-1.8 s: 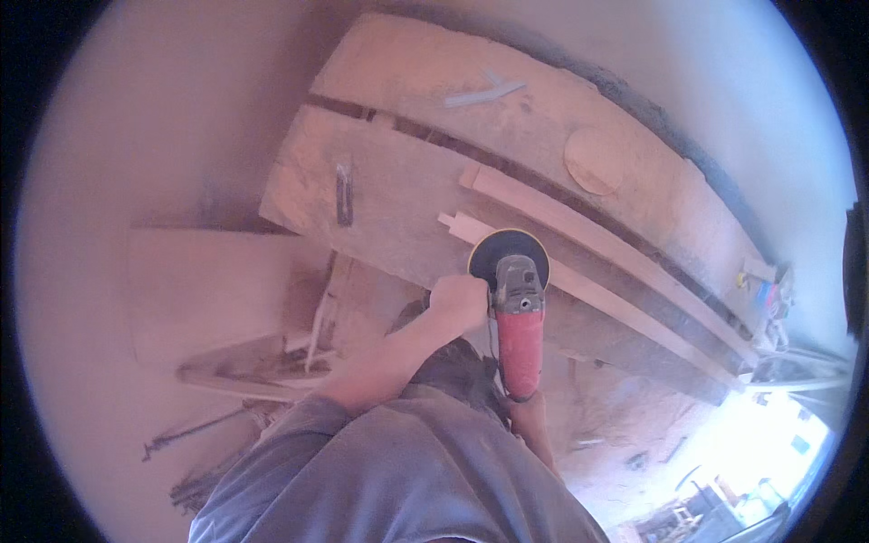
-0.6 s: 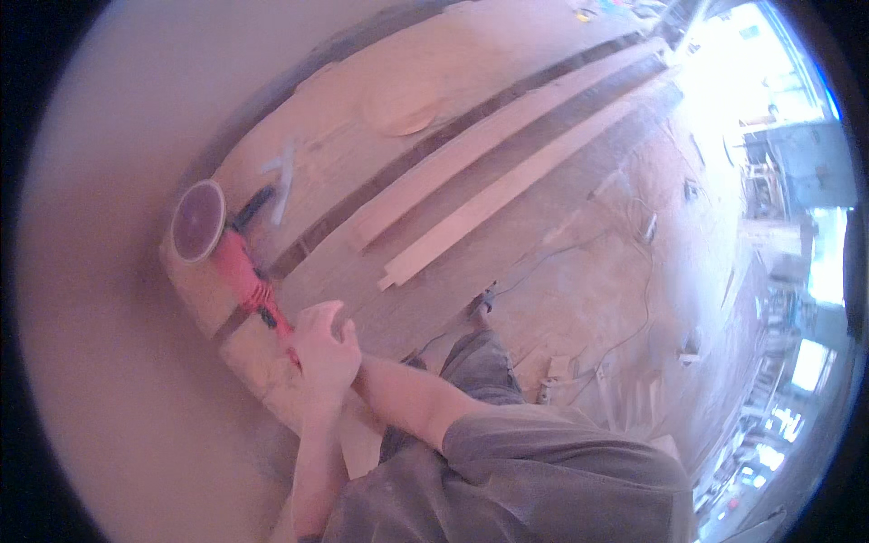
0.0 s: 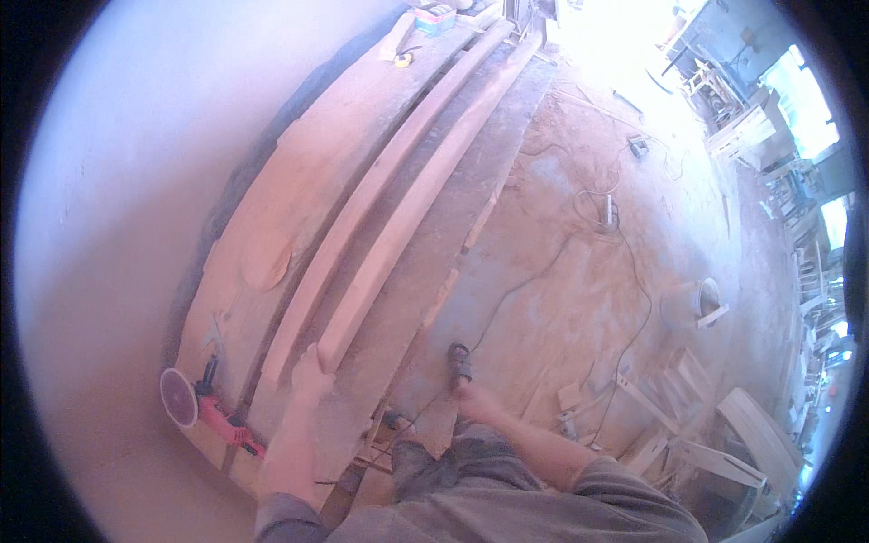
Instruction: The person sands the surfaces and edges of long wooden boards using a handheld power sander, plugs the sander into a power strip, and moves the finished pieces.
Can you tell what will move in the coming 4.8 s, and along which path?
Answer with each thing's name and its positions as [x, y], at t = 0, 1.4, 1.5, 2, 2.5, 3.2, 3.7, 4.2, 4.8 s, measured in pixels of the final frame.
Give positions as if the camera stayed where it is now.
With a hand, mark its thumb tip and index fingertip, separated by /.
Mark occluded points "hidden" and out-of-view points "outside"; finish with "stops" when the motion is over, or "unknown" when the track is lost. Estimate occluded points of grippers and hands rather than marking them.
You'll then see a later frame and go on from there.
long wooden board: [424, 190] [443, 138] [431, 133] [426, 140] stops
left hand: [335, 375]/[318, 347] [378, 271]/[362, 255] [367, 266]/[350, 254] [550, 276]/[537, 255] [499, 304]/[490, 301] [525, 379]/[513, 377] [573, 196]/[557, 192] [554, 104]/[541, 103] [605, 143]/[602, 149]
right hand: [456, 405]/[454, 395] [545, 455]/[543, 456] [551, 449]/[549, 449] [668, 323]/[667, 319] [648, 354]/[645, 353] [662, 326]/[656, 322] [669, 273]/[670, 272] [639, 150]/[639, 152] outside

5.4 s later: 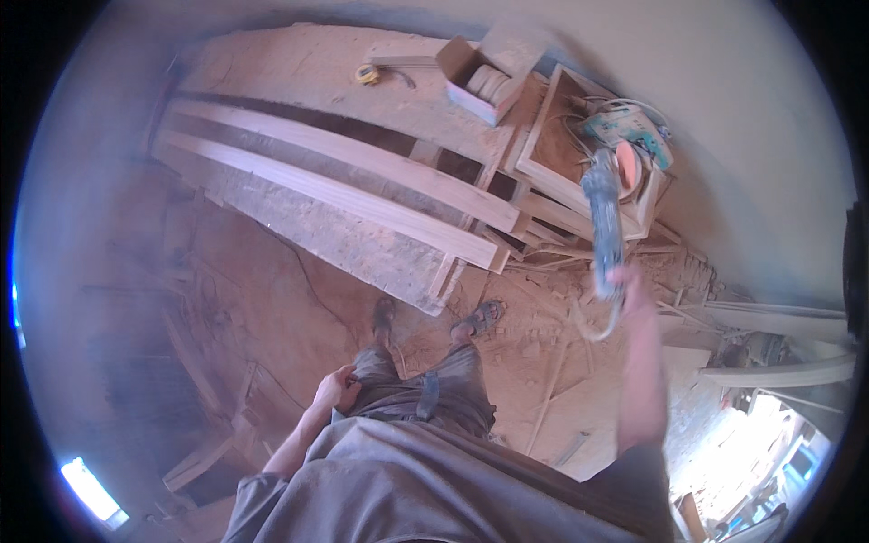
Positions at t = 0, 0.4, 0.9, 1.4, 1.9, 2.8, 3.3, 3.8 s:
gray corded disc sander: [604, 217] [406, 277] [329, 290] [327, 304] [311, 373] [278, 154] [317, 388] [303, 410]
worn pale sanding disc: [626, 167] [376, 238] [313, 234] [269, 271] [300, 368] [355, 40] [349, 423] [336, 427]
left hand: [357, 385]/[355, 371] [373, 285]/[378, 279] [333, 300]/[353, 304] [292, 326]/[317, 324] [292, 390]/[332, 393] [288, 141]/[313, 133] [298, 428]/[335, 421] [290, 435]/[319, 431]
right hand: [610, 275]/[598, 261] [429, 332]/[390, 299] [319, 356]/[349, 340] [377, 513]/[377, 510] [336, 432]/[350, 425] [295, 468]/[296, 466] [310, 416]/[317, 419] [332, 458]/[336, 465]

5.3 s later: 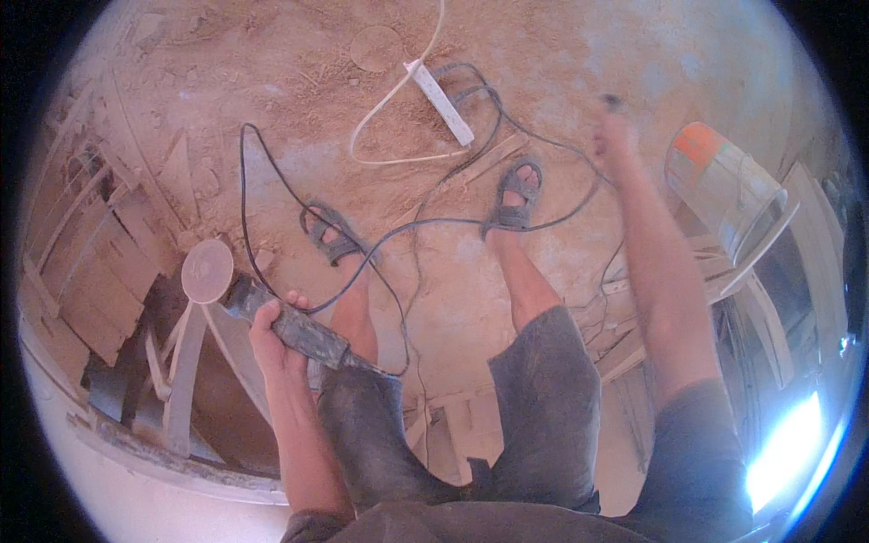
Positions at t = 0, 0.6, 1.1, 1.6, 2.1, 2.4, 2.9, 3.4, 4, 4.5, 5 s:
gray corded disc sander: [282, 320] [314, 278] [307, 274] [313, 279] [324, 283] [328, 290] [331, 277] [340, 274] [342, 277] [338, 277] [333, 278]
white power strip: [440, 103] [428, 107] [447, 93] [431, 88] [431, 104] [456, 122] [452, 123] [451, 124] [465, 123] [467, 125] [458, 122]
worn pale sanding disc: [208, 271] [240, 206] [228, 205] [233, 206] [241, 207] [243, 211] [246, 207] [248, 203] [247, 203] [245, 197] [242, 191]
left hand: [274, 303]/[279, 301] [311, 260]/[332, 244] [299, 259]/[318, 234] [302, 263]/[316, 229] [308, 266]/[330, 248] [305, 268]/[327, 254] [312, 263]/[332, 250] [311, 258]/[336, 247] [308, 258]/[331, 246] [305, 257]/[326, 242] [298, 251]/[322, 238]
right hand: [602, 110]/[597, 125] [422, 157]/[434, 157] [456, 137]/[484, 135] [446, 124]/[470, 112] [451, 143]/[473, 139] [460, 157]/[485, 149] [465, 133]/[483, 128] [479, 125]/[488, 123] [501, 130]/[500, 119] [502, 128]/[505, 118] [492, 130]/[492, 124]

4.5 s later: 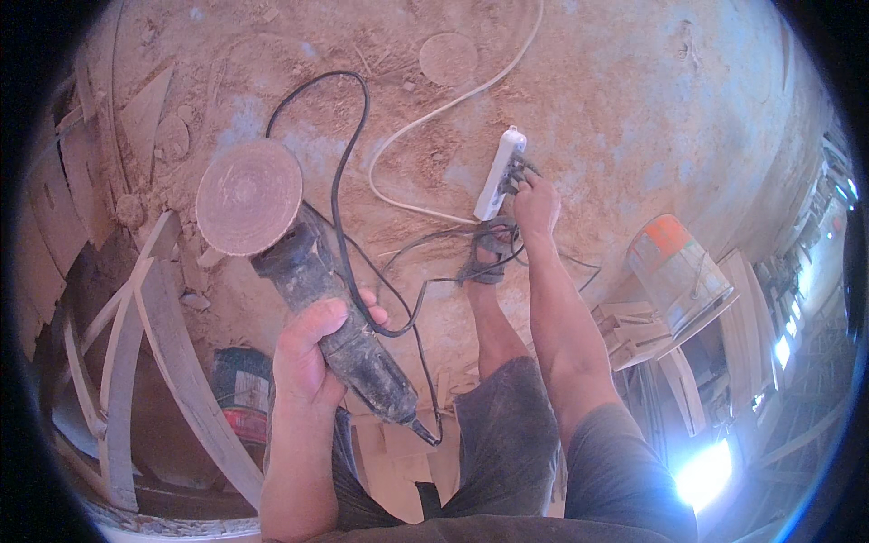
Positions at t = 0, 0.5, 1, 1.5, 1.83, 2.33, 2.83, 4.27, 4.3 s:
gray corded disc sander: [330, 315] [326, 317] [337, 312] [338, 315] [339, 318] [337, 325] [356, 313] hidden hidden
worn pale sanding disc: [248, 197] [247, 188] [248, 183] [249, 180] [255, 179] [241, 197] [287, 183] hidden hidden
left hand: [332, 310]/[355, 290] [328, 302]/[352, 285] [332, 300]/[352, 261] [332, 297]/[354, 261] [336, 294]/[364, 284] [324, 309]/[347, 279] [364, 318]/[377, 284] unknown
right hand: [522, 184]/[525, 174] [512, 184]/[513, 177] [517, 184]/[515, 172] [509, 181]/[511, 171] [505, 176]/[510, 171] [510, 170]/[521, 176] [516, 181]/[528, 173] unknown

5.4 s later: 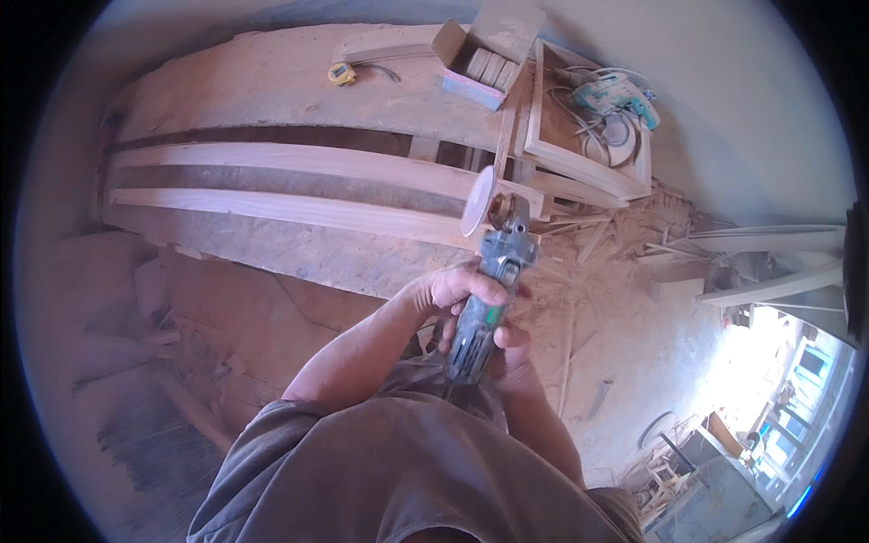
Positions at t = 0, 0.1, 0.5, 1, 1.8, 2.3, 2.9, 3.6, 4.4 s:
gray corded disc sander: [489, 292] [502, 300] [497, 324] [523, 333] [468, 213] [474, 206] [481, 203] [483, 204] [485, 195]
worn pale sanding disc: [478, 200] [494, 212] [500, 248] [522, 265] [491, 161] [497, 164] [502, 164] stops
left hand: [500, 301]/[522, 283] [503, 316]/[529, 303] [515, 314]/[506, 316] [537, 328]/[527, 322] [489, 221]/[456, 202] [488, 220]/[463, 201] [492, 224]/[472, 204] stops
right hand: [505, 336]/[457, 311] [505, 352]/[464, 315] [493, 366]/[461, 340] [514, 370]/[487, 353] [467, 272]/[474, 257] [514, 187]/[527, 160] [496, 188]/[500, 149] [499, 189]/[498, 151] [502, 184]/[494, 170]

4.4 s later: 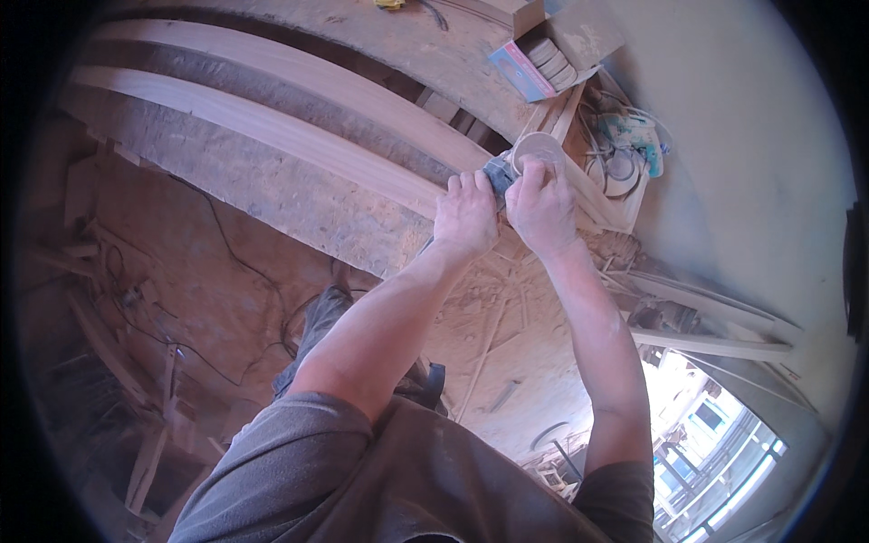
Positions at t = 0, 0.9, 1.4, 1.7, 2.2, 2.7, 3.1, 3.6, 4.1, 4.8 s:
worn pale sanding disc: [539, 157] [679, 171] hidden hidden hidden hidden hidden hidden hidden hidden
reddish-brown sanding disc: hidden hidden hidden hidden hidden hidden [575, 47] [540, 165] [586, 158] [534, 164]
right hand: [525, 180]/[526, 164] [701, 195]/[712, 197] [594, 123]/[590, 115] [541, 50]/[536, 45] [543, 59]/[545, 60] [548, 49]/[550, 45] [580, 48]/[582, 43] [569, 189]/[572, 185] [603, 178]/[605, 175] [554, 175]/[553, 182]

